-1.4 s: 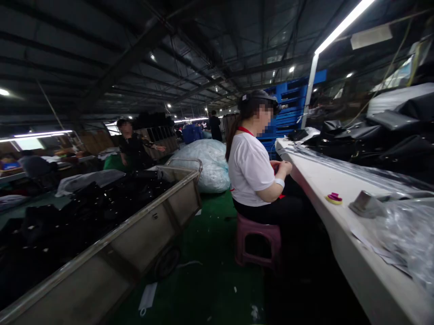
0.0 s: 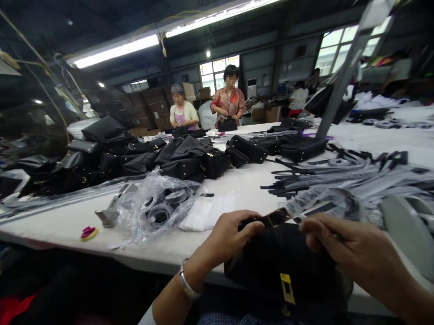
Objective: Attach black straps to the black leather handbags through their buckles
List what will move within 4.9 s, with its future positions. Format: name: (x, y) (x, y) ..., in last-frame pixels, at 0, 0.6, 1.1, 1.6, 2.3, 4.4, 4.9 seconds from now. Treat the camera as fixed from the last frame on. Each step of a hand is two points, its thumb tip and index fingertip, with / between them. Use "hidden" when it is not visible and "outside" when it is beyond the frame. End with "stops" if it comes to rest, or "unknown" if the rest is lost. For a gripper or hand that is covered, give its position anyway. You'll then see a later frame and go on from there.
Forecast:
black leather handbag: (288, 266) (293, 249) (292, 262) (296, 258) (303, 257) hidden hidden
plastic-wrapped black strap with buckle: (292, 209) (279, 175) (296, 183) (297, 188) (311, 186) hidden hidden
left hand: (263, 222)/(268, 219) (277, 205)/(277, 213) (295, 203)/(301, 200) (299, 174)/(297, 176) (344, 163)/(337, 176) unknown
right hand: (303, 222)/(298, 230) (301, 147)/(285, 159) (320, 170)/(286, 173) (299, 218)/(281, 215) (320, 208)/(303, 222) unknown

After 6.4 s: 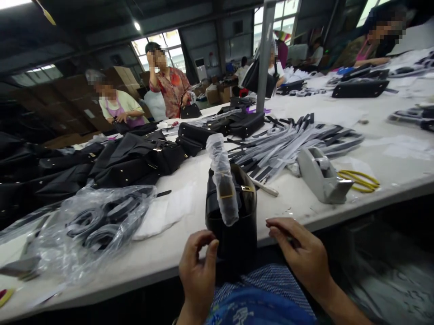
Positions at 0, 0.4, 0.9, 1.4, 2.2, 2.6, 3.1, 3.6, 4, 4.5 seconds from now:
black leather handbag: (232, 221) (229, 221) (225, 220) (227, 220) (227, 220) (228, 225) (233, 220) (232, 221) (236, 218) (240, 217)
plastic-wrapped black strap with buckle: (223, 181) (216, 182) (217, 175) (219, 175) (226, 176) (225, 178) (224, 176) (223, 175) (228, 176) (234, 172)
metal tool with off-white handle: (264, 188) (264, 188) (264, 188) (264, 188) (264, 188) (264, 188) (258, 183) (281, 180) (251, 226) (269, 233)
left hand: (213, 240)/(210, 235) (229, 237)/(225, 236) (218, 232)/(219, 227) (216, 229)/(213, 225) (220, 229)/(218, 222) (225, 234)/(222, 221) (228, 229)/(229, 224) (227, 226)/(229, 217) (239, 229)/(239, 221) (251, 219)/(252, 209)
right hand: (272, 228)/(266, 223) (235, 221)/(232, 217) (224, 219)/(220, 220) (224, 218)/(219, 222) (225, 223)/(222, 222) (227, 225)/(222, 223) (259, 184)/(258, 180) (282, 176)/(275, 175) (241, 227)/(244, 208) (252, 230)/(255, 226)

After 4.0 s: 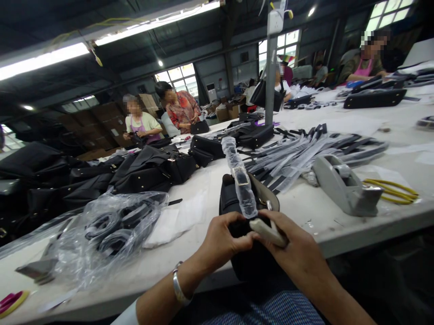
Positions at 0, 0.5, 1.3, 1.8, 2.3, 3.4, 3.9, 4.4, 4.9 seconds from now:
black leather handbag: (250, 226) (256, 225) (261, 227) (262, 227) (262, 223) (261, 228) (257, 226) (255, 221) (268, 232)
plastic-wrapped black strap with buckle: (241, 178) (245, 175) (248, 176) (251, 177) (246, 175) (246, 181) (251, 182) (260, 185) (252, 180)
metal tool with off-white handle: (267, 232) (288, 242) (304, 239) (305, 239) (304, 234) (336, 275) (321, 272) (331, 267) (303, 214)
left hand: (255, 235)/(254, 227) (266, 225)/(267, 215) (271, 218)/(265, 221) (272, 218)/(258, 231) (272, 226)/(263, 232) (268, 231)/(267, 230) (271, 236)/(269, 236) (273, 238)/(278, 244) (269, 220)/(264, 201)
right hand: (256, 233)/(258, 213) (269, 238)/(272, 233) (275, 237)/(277, 240) (272, 234)/(275, 240) (273, 231)/(277, 238) (299, 263)/(292, 279) (285, 258)/(282, 274) (294, 248)/(290, 269) (293, 215)/(293, 207)

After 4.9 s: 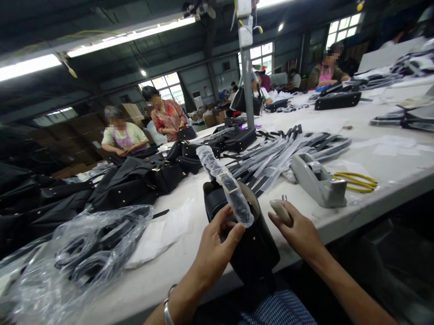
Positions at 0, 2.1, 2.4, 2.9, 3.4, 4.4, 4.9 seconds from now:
black leather handbag: (244, 235) (224, 228) stops
plastic-wrapped black strap with buckle: (229, 185) (222, 183) (222, 183) (218, 181) (216, 183) (216, 185) (217, 181)
metal tool with off-white handle: (281, 212) (268, 200) stops
small clear plastic sleeve: hidden (176, 260) outside (228, 317) outside outside (230, 292)
left hand: (244, 222)/(241, 204) (171, 258)/(182, 256) (219, 307)/(219, 295) (226, 305)/(225, 300) outside/(217, 324) outside/(222, 315) (225, 276)/(226, 270)

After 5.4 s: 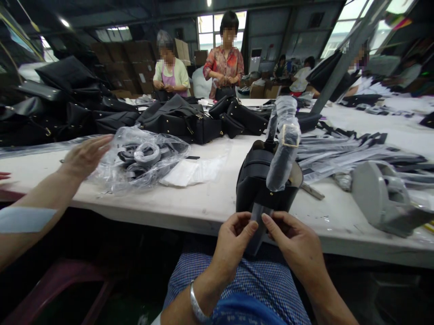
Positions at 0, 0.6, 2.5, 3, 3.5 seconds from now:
plastic-wrapped black strap with buckle: (286, 140) (283, 141) hidden hidden (290, 153)
small clear plastic sleeve: (257, 227) (255, 228) hidden hidden (259, 218)
right hand: (262, 218)/(263, 218) (262, 213)/(262, 218) (413, 189)/(407, 198) outside/(421, 211) (331, 232)/(322, 241)

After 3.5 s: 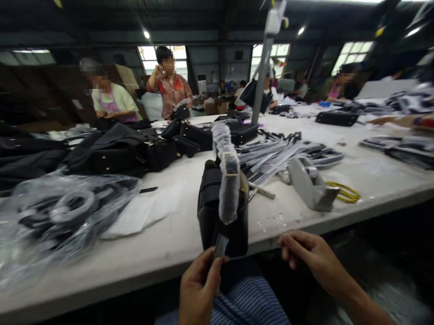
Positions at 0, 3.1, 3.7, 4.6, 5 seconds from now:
plastic-wrapped black strap with buckle: (229, 173) (217, 176) (234, 169) (209, 137) (209, 156)
small clear plastic sleeve: (220, 247) (227, 257) (224, 257) (170, 252) hidden
right hand: (280, 237)/(277, 246) (226, 251)/(212, 257) (247, 184)/(246, 172) (210, 103)/(222, 106) unknown

